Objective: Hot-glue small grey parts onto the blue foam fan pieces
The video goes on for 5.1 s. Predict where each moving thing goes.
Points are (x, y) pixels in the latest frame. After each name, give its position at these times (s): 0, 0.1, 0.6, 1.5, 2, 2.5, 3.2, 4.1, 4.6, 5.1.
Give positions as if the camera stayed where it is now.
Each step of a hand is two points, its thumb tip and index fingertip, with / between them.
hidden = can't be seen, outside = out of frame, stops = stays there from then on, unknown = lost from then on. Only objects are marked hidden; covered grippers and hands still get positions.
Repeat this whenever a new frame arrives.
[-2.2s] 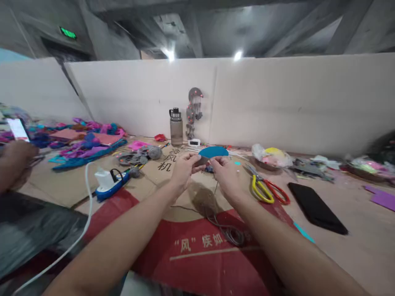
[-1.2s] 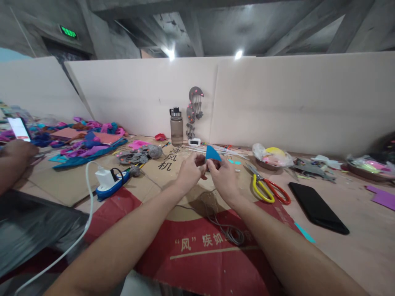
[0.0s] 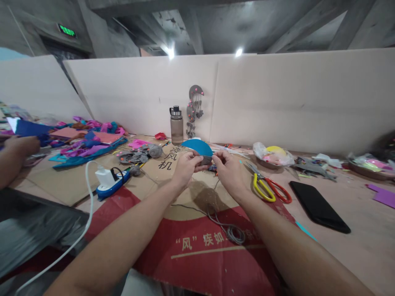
blue foam crescent piece: (199, 147) (198, 147) (197, 147) (200, 146) (193, 143) (178, 135) stops
blue hot glue gun: (212, 169) (212, 169) (212, 169) (212, 169) (212, 169) (219, 170) hidden (214, 150) stops
left hand: (204, 157)/(199, 158) (203, 157)/(199, 157) (203, 156)/(199, 156) (201, 156)/(204, 155) (197, 150)/(194, 152) (184, 142)/(182, 144) (187, 142)/(185, 145) (190, 144)/(186, 146) (189, 143)/(186, 146) (187, 141)/(184, 144)
right hand: (214, 156)/(212, 159) (214, 156)/(212, 160) (213, 155)/(213, 161) (212, 155)/(212, 159) (208, 161)/(210, 165) (222, 163)/(223, 168) unknown

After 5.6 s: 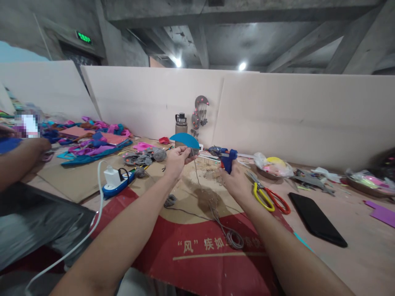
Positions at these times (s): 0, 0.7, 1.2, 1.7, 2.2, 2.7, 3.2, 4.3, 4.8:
blue foam crescent piece: (186, 141) (208, 154) (206, 152) (205, 152) (205, 152) (211, 157) (213, 161) (210, 152) (203, 147)
blue hot glue gun: (225, 156) (218, 174) (218, 174) (218, 174) hidden hidden hidden hidden (223, 176)
loose coil of grey yarn: (233, 238) (234, 237) (235, 238) (235, 238) (234, 237) (234, 239) (234, 239) (234, 238) (226, 227)
left hand: (192, 148)/(189, 150) (204, 160)/(205, 161) (209, 161)/(207, 163) (209, 161)/(207, 162) (207, 161)/(208, 162) (210, 166)/(209, 165) (215, 168)/(210, 165) (201, 156)/(201, 158) (194, 151)/(192, 152)
right hand: (221, 169)/(222, 162) (206, 168)/(212, 164) (220, 163)/(220, 167) (219, 163)/(218, 165) (217, 164)/(216, 167) (216, 165)/(216, 168) (214, 165)/(213, 167) (212, 170)/(210, 173) (227, 183)/(229, 185)

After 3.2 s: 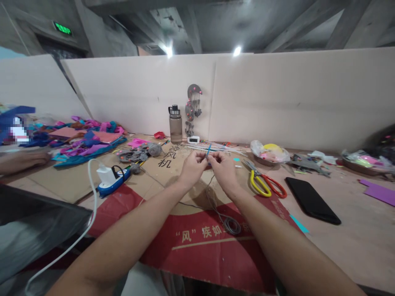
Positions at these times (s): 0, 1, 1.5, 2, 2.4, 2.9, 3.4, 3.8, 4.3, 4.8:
blue foam crescent piece: (208, 151) (204, 143) (197, 138) (196, 140) (192, 141) (193, 141) (193, 140) (192, 139) stops
blue hot glue gun: hidden hidden (220, 167) (226, 135) (213, 146) (210, 149) stops
loose coil of grey yarn: (231, 225) (231, 225) (223, 215) stops
left hand: (211, 159)/(205, 156) (195, 148)/(196, 150) (187, 143)/(185, 145) (187, 146)/(186, 147) (189, 146)/(188, 147) (192, 148)/(189, 149) (190, 147)/(187, 148) (188, 144)/(185, 146) stops
right hand: (209, 156)/(208, 158) (207, 160)/(205, 164) (224, 173)/(226, 175) (222, 153)/(223, 144) (212, 158)/(212, 150) (209, 160)/(208, 155) (210, 160)/(210, 156) stops

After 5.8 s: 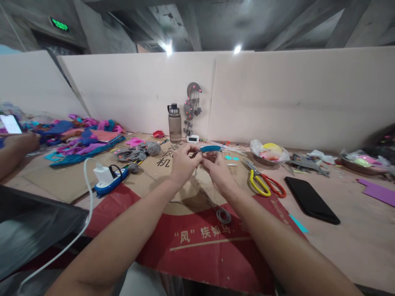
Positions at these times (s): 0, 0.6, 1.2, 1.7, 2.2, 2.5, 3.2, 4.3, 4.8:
blue foam crescent piece: (210, 149) (213, 147) (211, 146) (212, 147) (215, 148) (215, 148) (197, 144) (171, 132) (177, 132)
loose coil of grey yarn: (223, 215) (223, 216) (223, 216) (224, 215) (223, 216) (223, 216) (223, 216) (220, 210) (202, 196)
left hand: (199, 154)/(200, 152) (203, 150)/(201, 153) (200, 147)/(196, 151) (200, 149)/(198, 152) (204, 150)/(199, 153) (214, 159)/(208, 155) (205, 154)/(200, 155) (176, 141)/(174, 140) (183, 142)/(179, 143)
right hand: (203, 158)/(209, 154) (212, 153)/(212, 156) (211, 153)/(211, 156) (210, 153)/(211, 157) (210, 155)/(211, 161) (211, 155)/(211, 160) (213, 155)/(212, 156) (198, 169)/(194, 173) (219, 173)/(225, 175)

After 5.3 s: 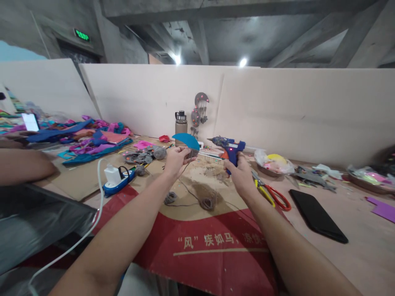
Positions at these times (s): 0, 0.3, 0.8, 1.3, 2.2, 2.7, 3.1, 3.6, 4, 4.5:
blue hot glue gun: (220, 162) (219, 152) (216, 155) (216, 156) (216, 155) (217, 155) (217, 155) (215, 156) (214, 156) (223, 156)

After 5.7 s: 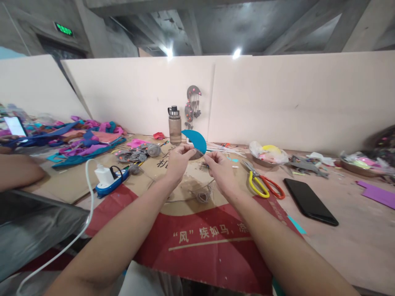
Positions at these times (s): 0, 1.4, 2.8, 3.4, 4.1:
blue foam crescent piece: (196, 141) (200, 144) (206, 144) (212, 148) (211, 147)
left hand: (197, 150)/(195, 151) (202, 153)/(200, 158) (211, 159)/(203, 155) (204, 155)/(201, 155) (200, 151)/(198, 153)
right hand: (205, 155)/(208, 159) (213, 154)/(211, 157) (209, 155)/(210, 158) (207, 159)/(200, 155) (210, 158)/(208, 159)

